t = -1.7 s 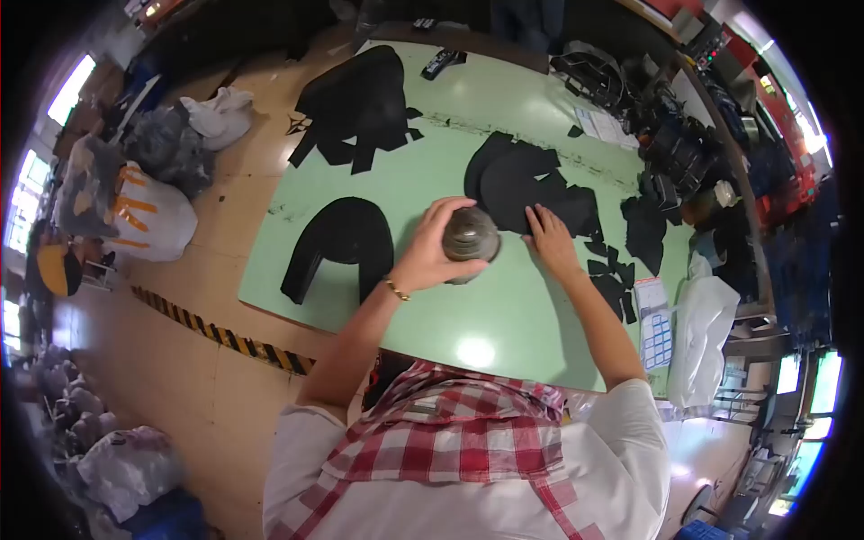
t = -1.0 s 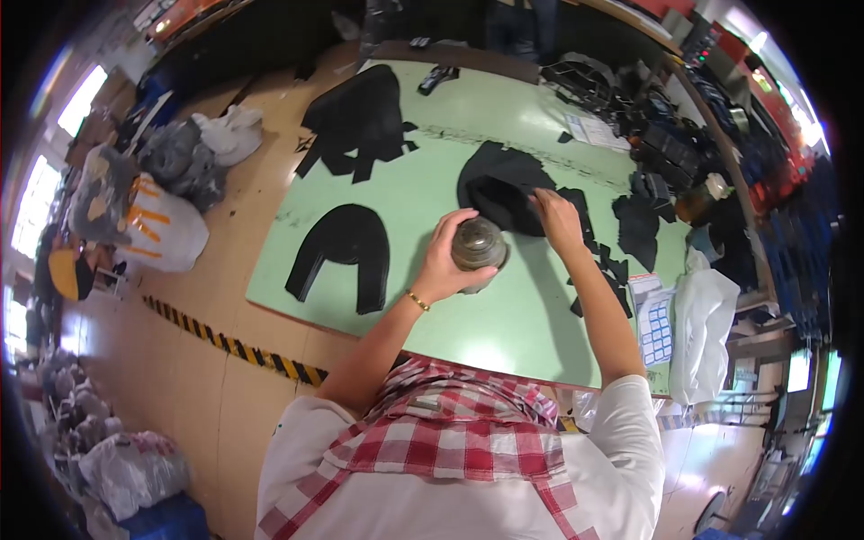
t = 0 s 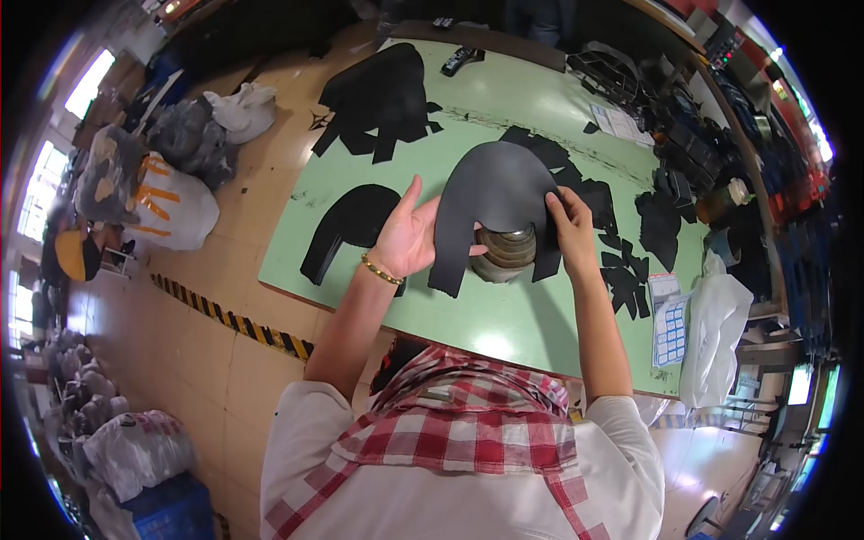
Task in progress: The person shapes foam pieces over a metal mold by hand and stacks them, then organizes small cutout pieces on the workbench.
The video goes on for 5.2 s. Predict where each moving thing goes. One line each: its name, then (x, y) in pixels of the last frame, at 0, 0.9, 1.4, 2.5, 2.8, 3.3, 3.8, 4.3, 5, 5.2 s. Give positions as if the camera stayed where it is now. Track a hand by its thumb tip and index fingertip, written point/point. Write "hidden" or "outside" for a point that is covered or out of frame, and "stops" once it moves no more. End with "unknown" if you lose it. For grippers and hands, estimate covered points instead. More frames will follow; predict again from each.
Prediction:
black U-shaped foam piece: (497, 192) (534, 176) (591, 182) (627, 113) (521, 171) (521, 177) (405, 59) (379, 94) stops
black U-shaped foam piece: hidden hidden hidden hidden hidden hidden hidden (535, 177) (531, 176) (534, 126)
left hand: (416, 175)/(474, 190) (449, 213)/(477, 203) (442, 234)/(470, 223) (442, 195)/(465, 172) (400, 189)/(465, 181) (396, 200)/(456, 189) (305, 235)/(348, 204) (334, 252)/(376, 234) (418, 263)/(458, 258) (413, 225)/(443, 219)
right hand: (548, 194)/(540, 192) (580, 196)/(572, 187) (629, 213)/(620, 205) (671, 151)/(662, 131) (577, 177)/(568, 160) (571, 189)/(566, 173) (446, 56)/(441, 47) (565, 122)/(574, 135) (553, 211)/(552, 202) (568, 140)/(563, 131)

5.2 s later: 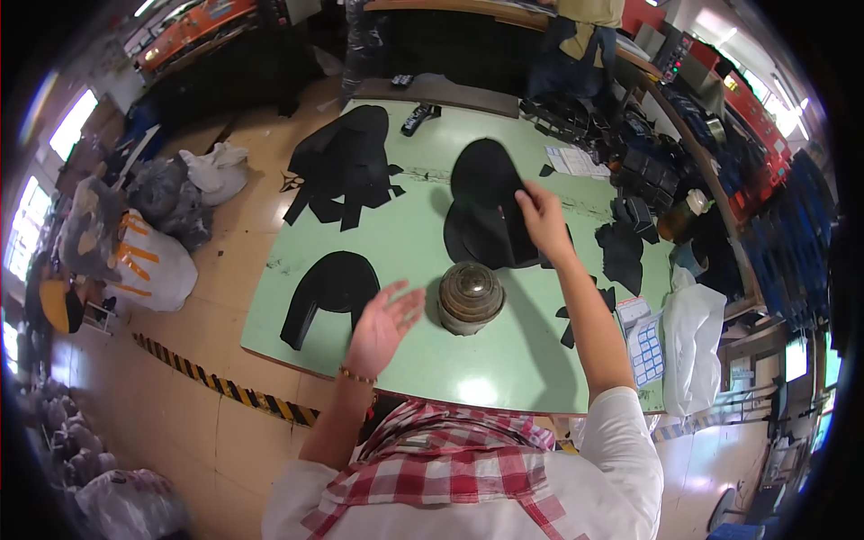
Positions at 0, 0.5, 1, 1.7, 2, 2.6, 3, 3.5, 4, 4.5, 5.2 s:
black U-shaped foam piece: (487, 182) (461, 233) (458, 260) (477, 281) (475, 302) (366, 277) (337, 279) stops
black U-shaped foam piece: hidden hidden hidden (487, 232) (487, 232) (487, 232) (493, 233) (473, 184) (455, 249) (469, 272) (464, 300)
left hand: (380, 293)/(408, 284) (372, 253)/(425, 248) (422, 266)/(426, 258) (444, 265)/(433, 285) (443, 285)/(440, 305) (319, 262)/(319, 281) (305, 261)/(296, 253) (380, 232)/(400, 220) (417, 254)/(426, 256) (437, 264)/(418, 287) (421, 286)/(417, 310)
right hand: (519, 193)/(514, 185) (508, 236)/(498, 236) (502, 251)/(509, 265) (508, 275)/(513, 302) (509, 298)/(505, 321) (513, 286)/(507, 292) (508, 267)/(508, 251) (527, 188)/(520, 186) (500, 239)/(497, 246) (502, 264)/(512, 291) (504, 302)/(507, 328)

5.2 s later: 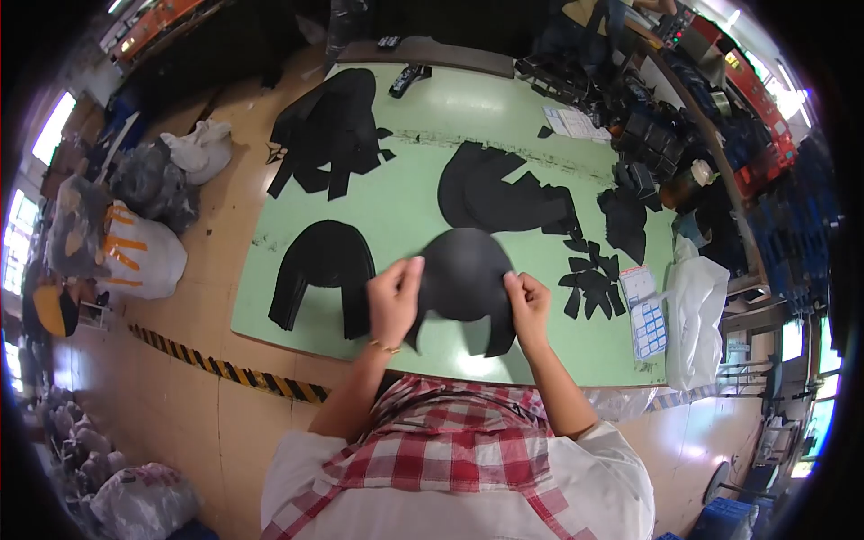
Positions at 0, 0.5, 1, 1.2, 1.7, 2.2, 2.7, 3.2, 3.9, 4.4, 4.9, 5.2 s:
black U-shaped foam piece: (464, 273) (323, 254) (323, 254) (323, 254) (323, 254) (323, 254) (323, 254) hidden hidden hidden hidden hidden
black U-shaped foam piece: (495, 201) (492, 198) (477, 137) (464, 170) (442, 222) (470, 245) (472, 276) (328, 253) stops
black U-shaped foam piece: hidden hidden hidden hidden hidden (469, 195) (469, 195) (469, 195) (475, 140) (447, 223) (469, 246) (470, 275)
left hand: (416, 258)/(413, 284) (285, 244)/(272, 239) (354, 206)/(373, 190) (348, 192)/(418, 189) (400, 222)/(396, 238) (434, 237)/(418, 265) (436, 262)/(434, 283) (287, 242)/(280, 261) (349, 205)/(375, 192) (412, 221)/(397, 240) (433, 236)/(420, 255) (434, 256)/(424, 280)
right hand: (507, 273)/(511, 301) (514, 233)/(516, 209) (537, 147)/(521, 150) (524, 171)/(505, 174) (488, 209)/(499, 236) (503, 240)/(507, 267) (506, 270)/(494, 290) (511, 230)/(509, 199) (528, 151)/(526, 159) (503, 202)/(509, 227) (505, 238)/(513, 266) (506, 267)/(508, 292)

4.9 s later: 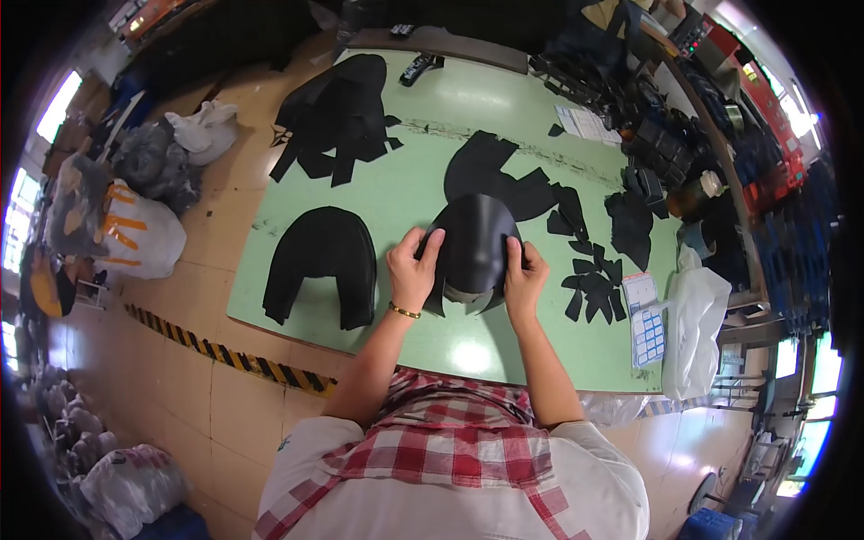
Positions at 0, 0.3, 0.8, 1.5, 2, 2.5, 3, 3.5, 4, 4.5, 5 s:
black U-shaped foam piece: (475, 242) (474, 272) (361, 232) (321, 246) (321, 246) (321, 246) (321, 246) hidden hidden hidden hidden
black U-shaped foam piece: (478, 178) (478, 178) (478, 178) (489, 177) (460, 199) (470, 236) (473, 271) (326, 243) stops
black U-shaped foam piece: hidden hidden hidden hidden hidden (475, 183) (475, 183) (478, 191) (479, 186) (463, 176) (449, 227)
left hand: (439, 230)/(424, 248) (438, 250)/(427, 273) (308, 218)/(309, 242) (338, 216)/(335, 206) (388, 202)/(426, 214) (428, 229)/(416, 246) (438, 256)/(429, 280) (286, 228)/(281, 245) (312, 212)/(309, 204) (357, 184)/(419, 185) (412, 221)/(399, 248)
right hand: (512, 236)/(518, 265) (511, 266)/(511, 291) (525, 239)/(530, 255) (522, 176)/(522, 164) (525, 188)/(516, 196) (509, 228)/(518, 255) (511, 264)/(511, 289) (510, 218)/(519, 202) (509, 190)/(509, 182) (523, 163)/(514, 172) (495, 210)/(510, 234)

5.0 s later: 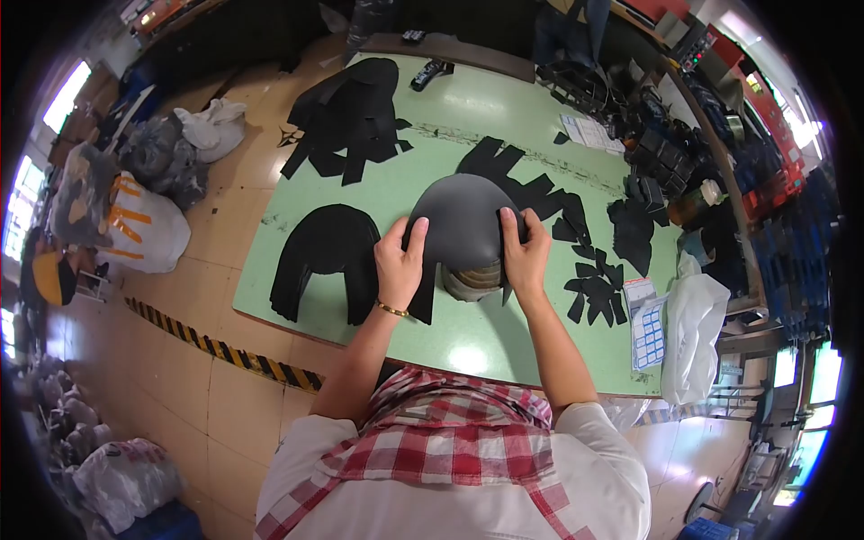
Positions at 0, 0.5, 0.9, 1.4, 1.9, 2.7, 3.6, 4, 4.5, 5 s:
black U-shaped foam piece: (463, 220) (486, 241) (483, 269) (340, 236) (334, 239) (334, 239) (334, 239) (334, 239) hidden hidden
black U-shaped foam piece: hidden (487, 188) (487, 188) (486, 191) (492, 164) (463, 207) (482, 268) (426, 252) (330, 239) (330, 239)
black U-shaped foam piece: hidden hidden hidden hidden hidden hidden (495, 194) (495, 194) (492, 187) (573, 141)
left hand: (425, 217)/(411, 243) (448, 236)/(429, 262) (446, 255)/(440, 278) (306, 226)/(295, 244) (339, 208)/(336, 205) (427, 211)/(423, 216) (446, 250)/(437, 274) (369, 233)/(368, 259) (294, 233)/(284, 235) (314, 288)/(285, 226)
right hand: (504, 209)/(517, 233) (517, 242)/(522, 269) (517, 267)/(513, 293) (511, 216)/(512, 186) (518, 166)/(519, 159) (514, 205)/(511, 213) (517, 266)/(507, 287) (520, 268)/(517, 293) (510, 214)/(513, 193) (589, 147)/(587, 150)

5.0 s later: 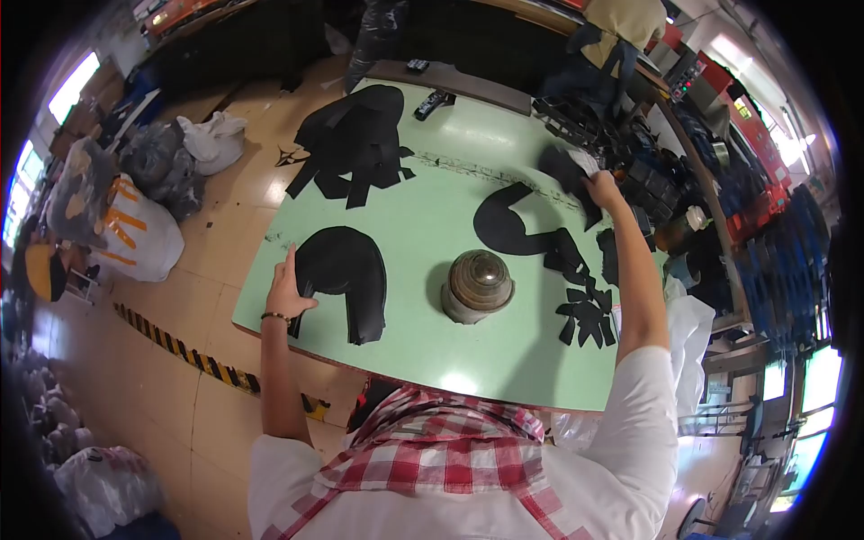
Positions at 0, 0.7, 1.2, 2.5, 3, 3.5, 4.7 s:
black U-shaped foam piece: (567, 173) (458, 205) (468, 235) (413, 258) (340, 259) (349, 263) (349, 263)
black U-shaped foam piece: (499, 227) (499, 227) (499, 227) (499, 227) (501, 216) (586, 202) (558, 274)
left hand: (316, 306)/(291, 244) (372, 211)/(434, 212) (430, 232)/(421, 247) (358, 243)/(359, 263) (295, 251)/(284, 258) (350, 240)/(339, 225) (519, 258)/(534, 254)
right hand: (582, 179)/(580, 182) (510, 200)/(499, 218) (514, 234)/(518, 259) (520, 280)/(515, 290) (512, 245)/(513, 234) (589, 181)/(596, 181) (537, 217)/(527, 184)

